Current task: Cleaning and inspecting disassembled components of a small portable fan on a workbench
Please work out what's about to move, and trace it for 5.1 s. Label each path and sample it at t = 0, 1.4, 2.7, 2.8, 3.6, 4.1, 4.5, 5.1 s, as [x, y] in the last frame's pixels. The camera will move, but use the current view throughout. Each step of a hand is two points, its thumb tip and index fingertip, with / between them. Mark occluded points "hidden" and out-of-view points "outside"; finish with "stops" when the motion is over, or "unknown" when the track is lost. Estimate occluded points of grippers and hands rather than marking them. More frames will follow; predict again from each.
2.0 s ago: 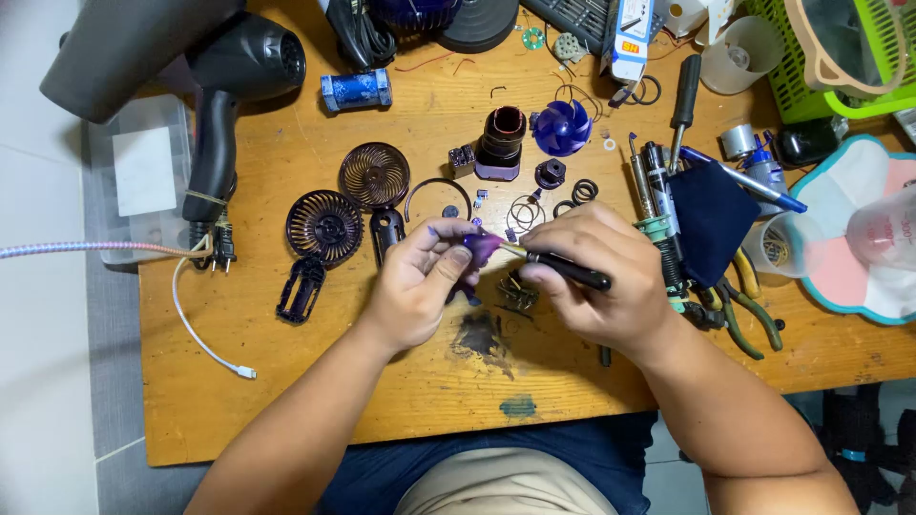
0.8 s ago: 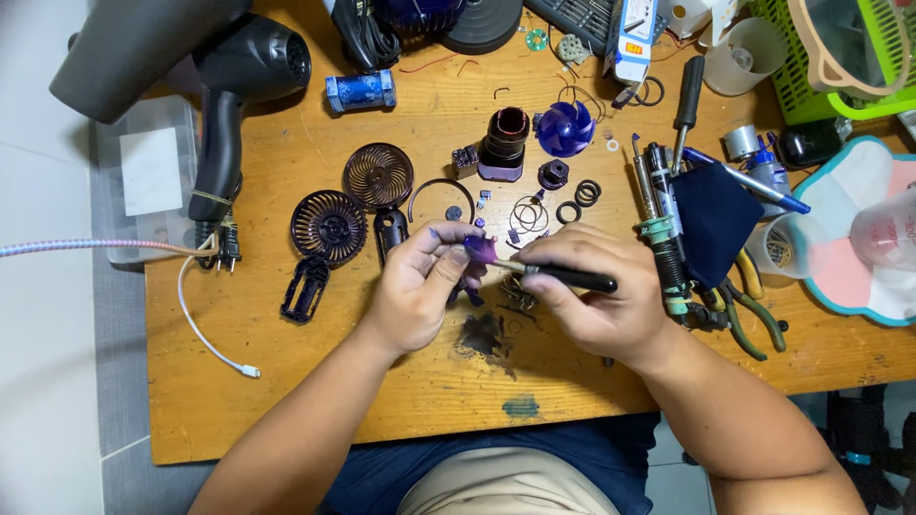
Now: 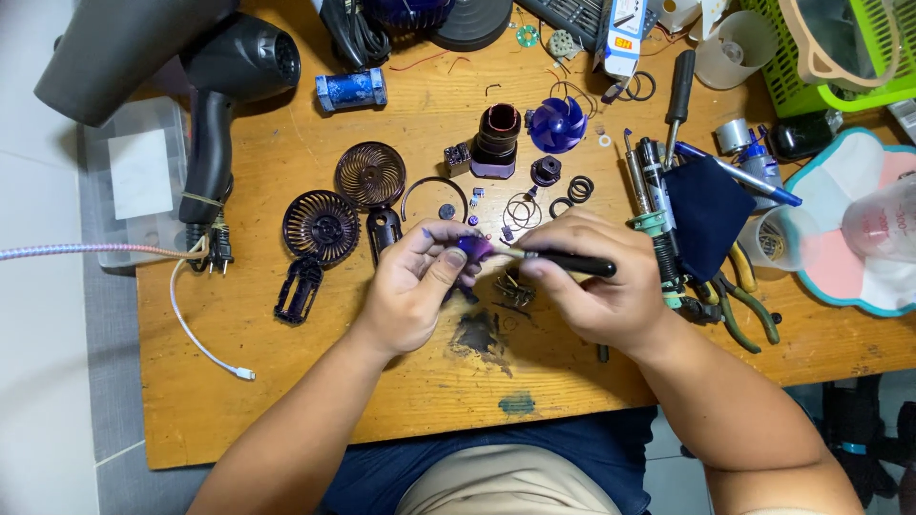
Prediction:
black-handled brush with purple bristles: [544, 259] [551, 260] [540, 279] [546, 263] [534, 275] [545, 256] [545, 268] [554, 257]
small blue translucent plastic part: [471, 248] [477, 252] [475, 255] [474, 252] [467, 250] [473, 251] [470, 252] [479, 265]
left hand: [456, 251]/[471, 236] [461, 254]/[475, 242] [458, 251]/[478, 245] [461, 252]/[480, 246] [453, 248]/[473, 233] [473, 268]/[480, 238] [474, 269]/[482, 240] [479, 278]/[490, 245]
right hand: [525, 258]/[522, 250] [536, 257]/[532, 253] [514, 285]/[509, 272] [525, 271]/[518, 256] [508, 281]/[503, 268] [525, 261]/[523, 244] [532, 272]/[526, 259] [551, 258]/[539, 258]

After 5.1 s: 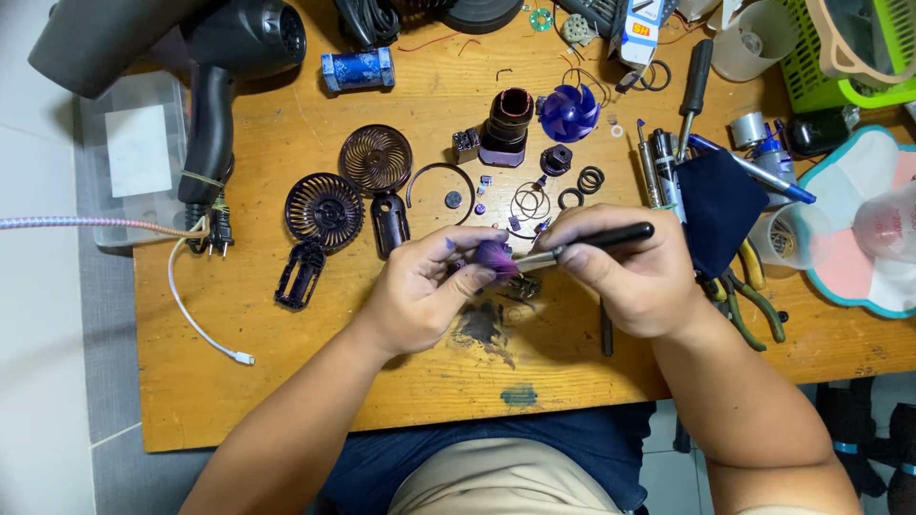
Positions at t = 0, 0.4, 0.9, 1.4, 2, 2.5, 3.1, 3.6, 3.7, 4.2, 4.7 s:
black-handled brush with purple bristles: [567, 249] [561, 242] [565, 233] [571, 231] [560, 258] [557, 258] [571, 249] [576, 241] [598, 231] [604, 224] [564, 254]
left hand: [487, 268]/[500, 235] [486, 265]/[496, 236] [488, 263]/[500, 236] [482, 262]/[498, 235] [484, 264]/[498, 236] [482, 257]/[498, 238] [487, 257]/[497, 236] [490, 263]/[488, 230] [488, 261]/[487, 228] [489, 258]/[485, 222] [496, 276]/[492, 247]
right hand: [564, 249]/[551, 249] [556, 239]/[544, 237] [558, 231]/[548, 223] [566, 227]/[552, 221] [550, 261]/[539, 251] [540, 266]/[536, 248] [555, 242]/[552, 234] [559, 229]/[553, 231] [588, 222]/[580, 225] [605, 202]/[591, 206] [556, 242]/[548, 248]

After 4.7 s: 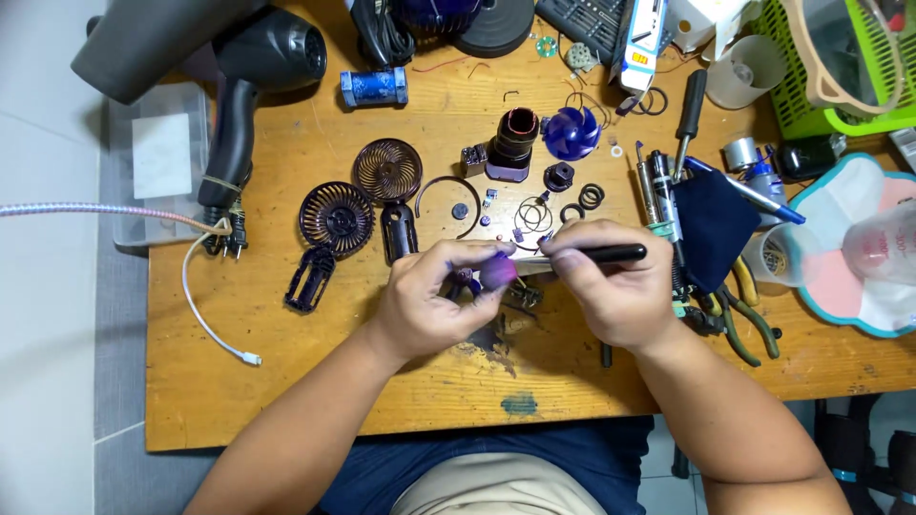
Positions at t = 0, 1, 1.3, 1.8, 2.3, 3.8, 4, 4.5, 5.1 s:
black-handled brush with purple bristles: [564, 260] [561, 252] [563, 257] [578, 230] [571, 241] [563, 227] [559, 243] [530, 275] [537, 263]
small blue translucent plastic part: [487, 272] [484, 259] [488, 266] [486, 250] [492, 253] [495, 263] [490, 249] stops
left hand: [499, 281]/[496, 253] [492, 275]/[486, 246] [506, 284]/[496, 253] [489, 265]/[475, 237] [493, 267]/[484, 242] [508, 275]/[495, 249] [495, 269]/[484, 243] [487, 260]/[480, 239] [495, 257]/[489, 233]
right hand: [557, 249]/[550, 255] [558, 245]/[550, 242] [562, 253]/[548, 250] [569, 221]/[557, 220] [571, 227]/[558, 230] [551, 219]/[546, 217] [544, 234]/[538, 233] [509, 277]/[511, 253] [517, 271]/[516, 248]

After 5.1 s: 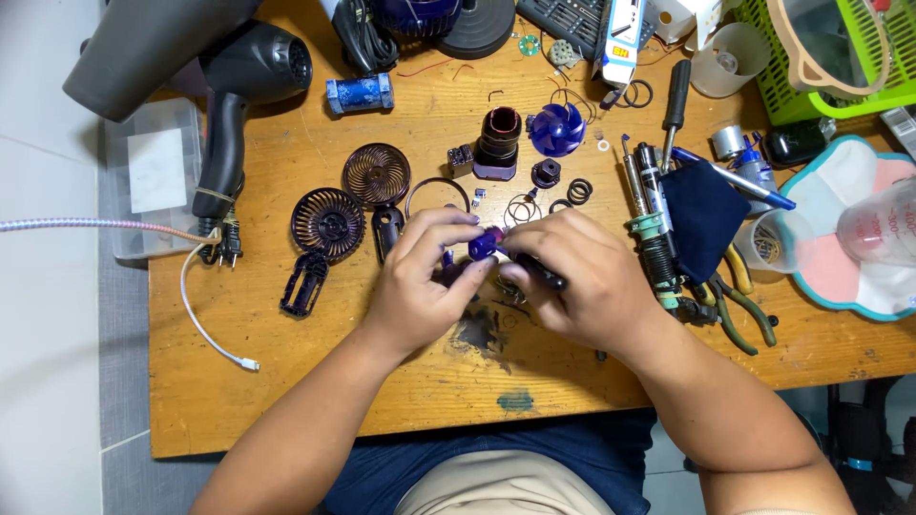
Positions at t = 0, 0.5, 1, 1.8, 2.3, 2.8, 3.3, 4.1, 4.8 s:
black-handled brush with purple bristles: [524, 260] [548, 273] [540, 268] [543, 256] [556, 262] [556, 276] [559, 280] [541, 288] [544, 288]
left hand: [485, 256]/[478, 233] [484, 259]/[479, 236] [475, 260]/[472, 234] [484, 261]/[494, 227] [479, 264]/[482, 227] [496, 273]/[489, 236] [485, 270]/[484, 241] stops
right hand: [504, 269]/[503, 246] [525, 279]/[520, 268] [525, 271]/[520, 263] [528, 258]/[526, 253] [541, 260]/[534, 254] [541, 273]/[526, 271] [534, 288]/[517, 268] [522, 299]/[512, 290] [522, 296]/[510, 291]

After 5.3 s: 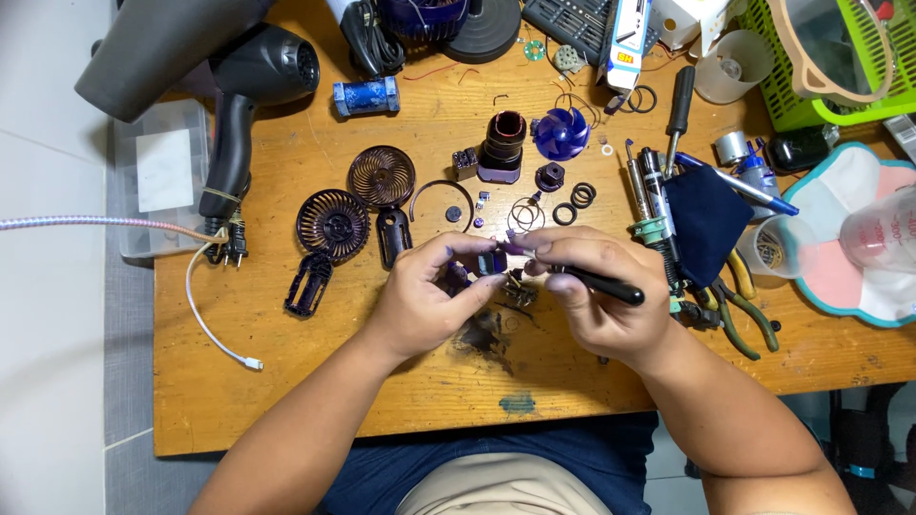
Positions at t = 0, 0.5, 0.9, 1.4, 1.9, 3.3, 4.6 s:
black-handled brush with purple bristles: [572, 272] [559, 289] [557, 267] [572, 257] [575, 267] [569, 251] [560, 244]
small blue translucent plastic part: [491, 263] [492, 266] [481, 261] [473, 253] [483, 262] [465, 243] [477, 248]
left hand: [493, 276]/[493, 246] [495, 277]/[493, 248] [494, 277]/[485, 246] [481, 272]/[474, 236] [495, 277]/[492, 242] [476, 263]/[479, 230] [485, 260]/[490, 225]
right hand: [548, 276]/[533, 256] [550, 299]/[525, 269] [530, 266]/[526, 260] [550, 253]/[543, 251] [558, 265]/[540, 262] [550, 251]/[545, 248] [546, 246]/[538, 235]

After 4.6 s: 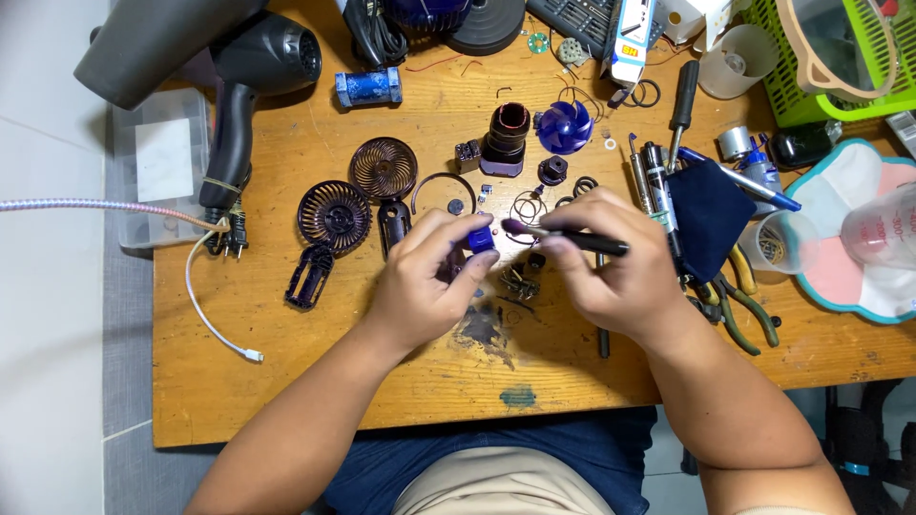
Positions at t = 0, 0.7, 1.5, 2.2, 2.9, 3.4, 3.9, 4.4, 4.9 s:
black-handled brush with purple bristles: [564, 236] [568, 248] [566, 256] [569, 248] [566, 237] [573, 246] [553, 242] [574, 253] [577, 237]
right hand: [549, 238]/[541, 227] [557, 251]/[540, 241] [547, 262]/[534, 254] [554, 248]/[544, 240] [550, 229]/[540, 223] [555, 246]/[548, 231] [539, 242]/[532, 231] [567, 253]/[548, 247] [567, 235]/[553, 227]

